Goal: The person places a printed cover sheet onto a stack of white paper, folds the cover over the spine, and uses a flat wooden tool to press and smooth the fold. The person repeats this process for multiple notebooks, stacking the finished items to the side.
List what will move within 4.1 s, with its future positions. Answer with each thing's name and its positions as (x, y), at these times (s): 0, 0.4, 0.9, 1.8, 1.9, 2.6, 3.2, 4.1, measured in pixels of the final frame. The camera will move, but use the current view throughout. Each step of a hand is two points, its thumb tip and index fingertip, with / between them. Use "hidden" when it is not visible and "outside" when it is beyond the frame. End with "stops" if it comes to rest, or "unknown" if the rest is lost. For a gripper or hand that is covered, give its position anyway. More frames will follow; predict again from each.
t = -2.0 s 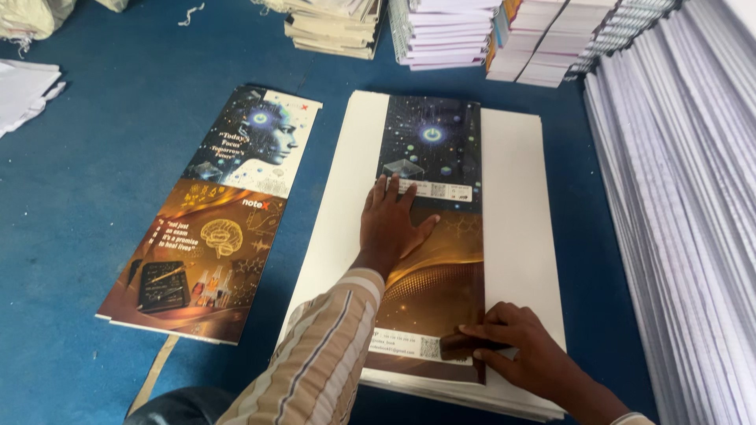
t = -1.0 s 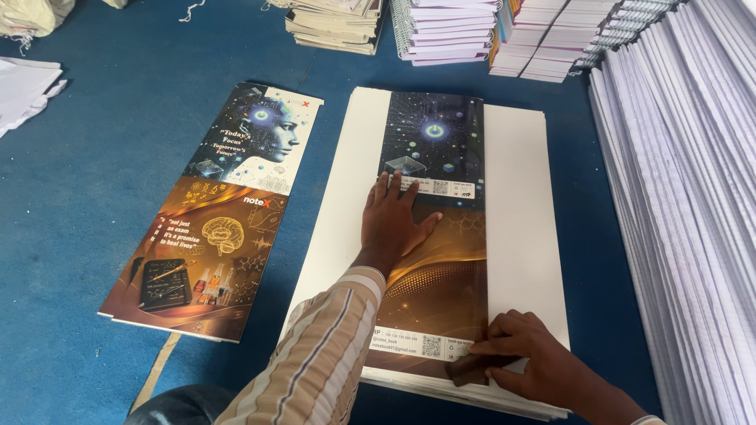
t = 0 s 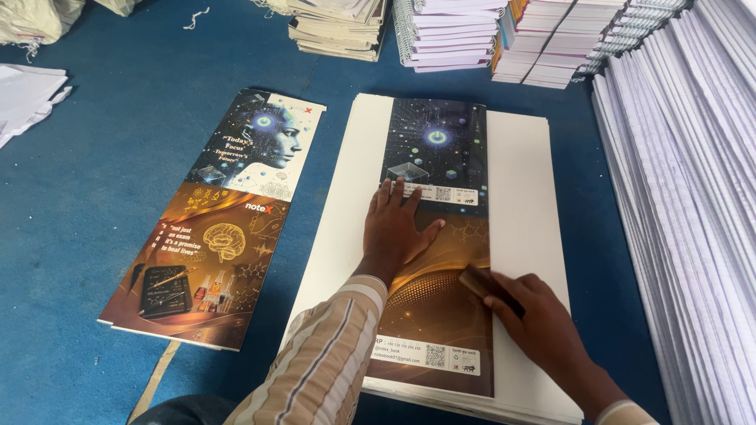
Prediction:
flat dark wooden tool: (489, 290) (496, 251) (496, 228) (574, 242) (571, 244) (571, 259) stops
left hand: (443, 222)/(417, 187) (443, 222)/(418, 187) (444, 224)/(419, 187) (436, 219)/(416, 195) (432, 215)/(417, 200) (425, 213)/(418, 202) (425, 214)/(418, 204) (422, 224)/(420, 210)
right hand: (489, 300)/(494, 274) (494, 263)/(506, 241) (492, 239)/(506, 221) (580, 241)/(585, 233) (578, 245)/(582, 236) (519, 260)/(544, 243) (475, 255)/(493, 253) (485, 243)/(489, 249)

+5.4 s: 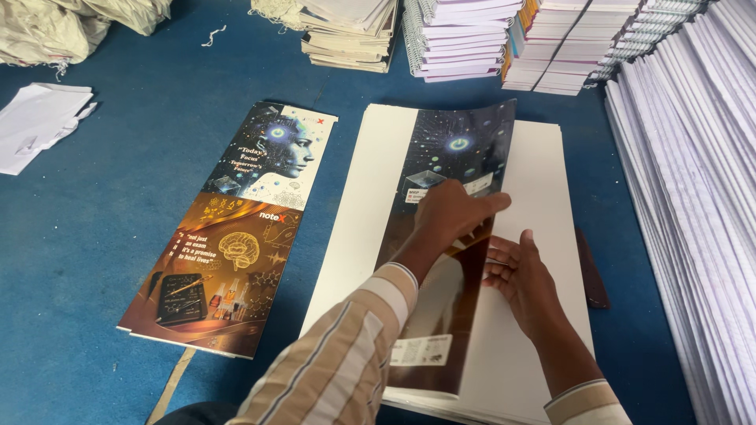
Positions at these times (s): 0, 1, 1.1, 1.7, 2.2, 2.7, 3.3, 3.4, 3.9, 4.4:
printed notebook cover sheet: (446, 240) (363, 214) (347, 208) (290, 207) (250, 204) (240, 207) stops
left hand: (505, 202)/(474, 220) (380, 133)/(375, 132) (348, 139)/(345, 138) (254, 160)/(262, 154) (209, 165)/(218, 159) (210, 187)/(198, 162) (222, 174)/(220, 178) (249, 172)/(244, 181) (322, 197)/(325, 200) (372, 252)/(359, 226)
right hand: (530, 232)/(483, 241) (517, 237)/(489, 248) (516, 237)/(489, 248) (512, 235)/(486, 246) (508, 236)/(484, 247) (506, 236)/(484, 246) (505, 237)/(483, 246) (504, 237)/(482, 246) (506, 239)/(484, 248) (506, 244)/(486, 251)

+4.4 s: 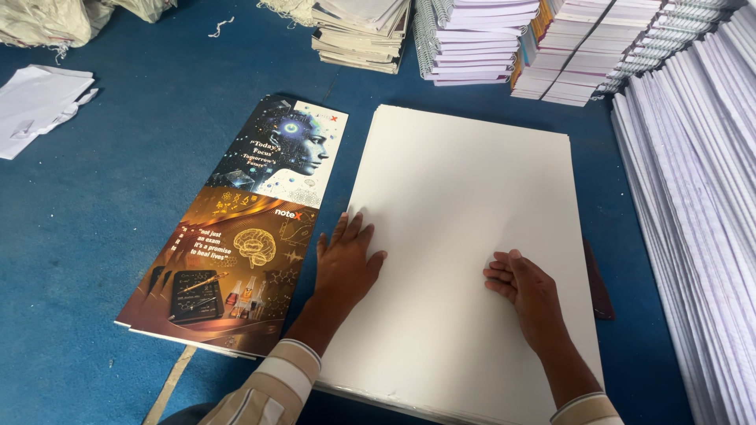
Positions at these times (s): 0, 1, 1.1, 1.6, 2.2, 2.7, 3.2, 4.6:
printed notebook cover sheet: (461, 243) (461, 243) (461, 243) (469, 244) (483, 230) (475, 246) (487, 247) (517, 252)
left hand: (381, 253)/(369, 227) (389, 253)/(361, 222) (390, 252)/(355, 220) (388, 253)/(354, 221) (367, 243)/(338, 220) (365, 246)/(348, 238) (383, 257)/(368, 250) (416, 265)/(396, 243)
right hand: (517, 252)/(494, 258) (562, 279)/(600, 283) (563, 280)/(597, 293) (566, 277)/(598, 279) (578, 274)/(591, 266) (582, 279)/(602, 275) (619, 280)/(636, 278) (680, 264)/(671, 259)

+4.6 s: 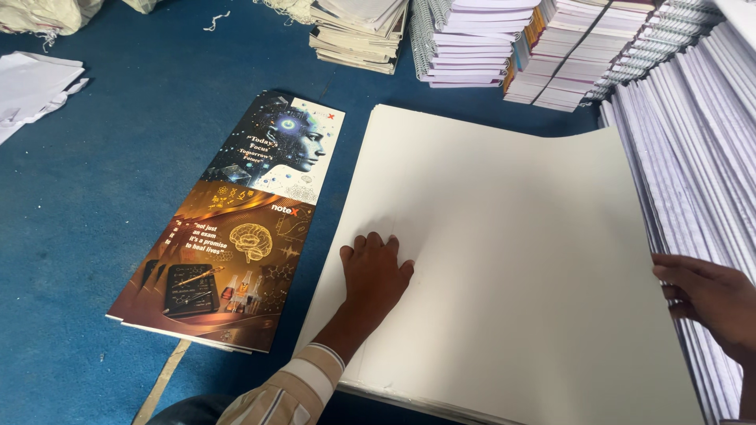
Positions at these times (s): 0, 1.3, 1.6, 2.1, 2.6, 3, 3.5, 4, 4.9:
printed notebook cover sheet: (508, 254) (508, 251) (504, 242) (491, 237) (475, 234) (462, 231) (453, 236) (452, 240) (449, 243)
left hand: (409, 265)/(390, 243) (411, 268)/(394, 239) (411, 268)/(394, 241) (412, 268)/(394, 244) (410, 270)/(391, 255) (392, 252)/(390, 250) (393, 229)/(386, 245) (402, 255)/(387, 241) (398, 256)/(387, 250)
right hand: (662, 269)/(654, 264) (522, 239)/(558, 194) (495, 242)/(535, 192) (497, 226)/(508, 190) (488, 226)/(506, 188) (464, 234)/(498, 189) (446, 244)/(481, 197) (439, 249)/(472, 201) (434, 252)/(465, 204)

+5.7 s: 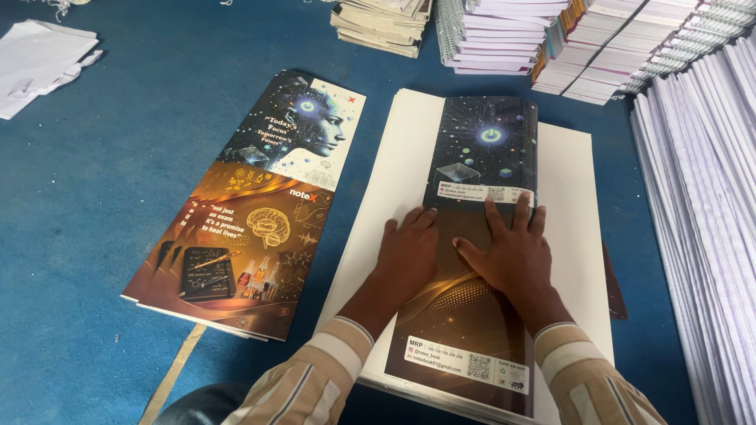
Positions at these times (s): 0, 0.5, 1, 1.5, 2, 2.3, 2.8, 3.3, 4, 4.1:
flat dark wooden tool: (614, 287) (614, 287) (614, 287) (614, 287) (614, 287) (614, 287) (614, 287) (606, 279) (610, 265) (635, 248)
left hand: (428, 259)/(431, 238) (449, 239)/(452, 204) (454, 235)/(449, 211) (456, 234)/(452, 195) (448, 221)/(444, 194) (459, 209)/(446, 194) (464, 220)/(454, 190) stops
right hand: (456, 244)/(490, 198) (455, 243)/(487, 201) (453, 243)/(485, 205) (456, 244)/(507, 209) (454, 248)/(511, 213) (467, 247)/(510, 216) (541, 237)/(543, 225) (614, 269)/(617, 261) (607, 278)/(621, 269) (627, 268)/(639, 255)

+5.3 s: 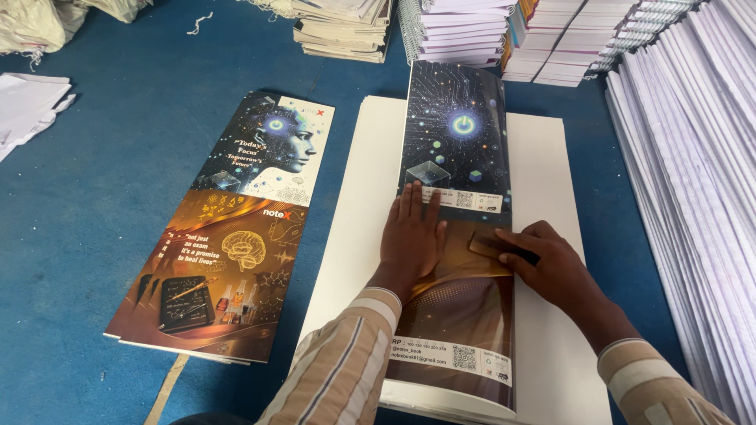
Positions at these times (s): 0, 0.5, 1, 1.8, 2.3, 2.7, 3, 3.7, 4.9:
flat dark wooden tool: (501, 249) (506, 222) (506, 202) (507, 186) (508, 174) (508, 165) (508, 158) (509, 145) (511, 124)
right hand: (504, 259)/(498, 233) (508, 230)/(507, 207) (511, 212)/(508, 191) (511, 195)/(511, 174) (513, 185)/(514, 166) (511, 177)/(515, 158) (512, 170)/(517, 153) (512, 157)/(519, 141) (512, 136)/(519, 123)

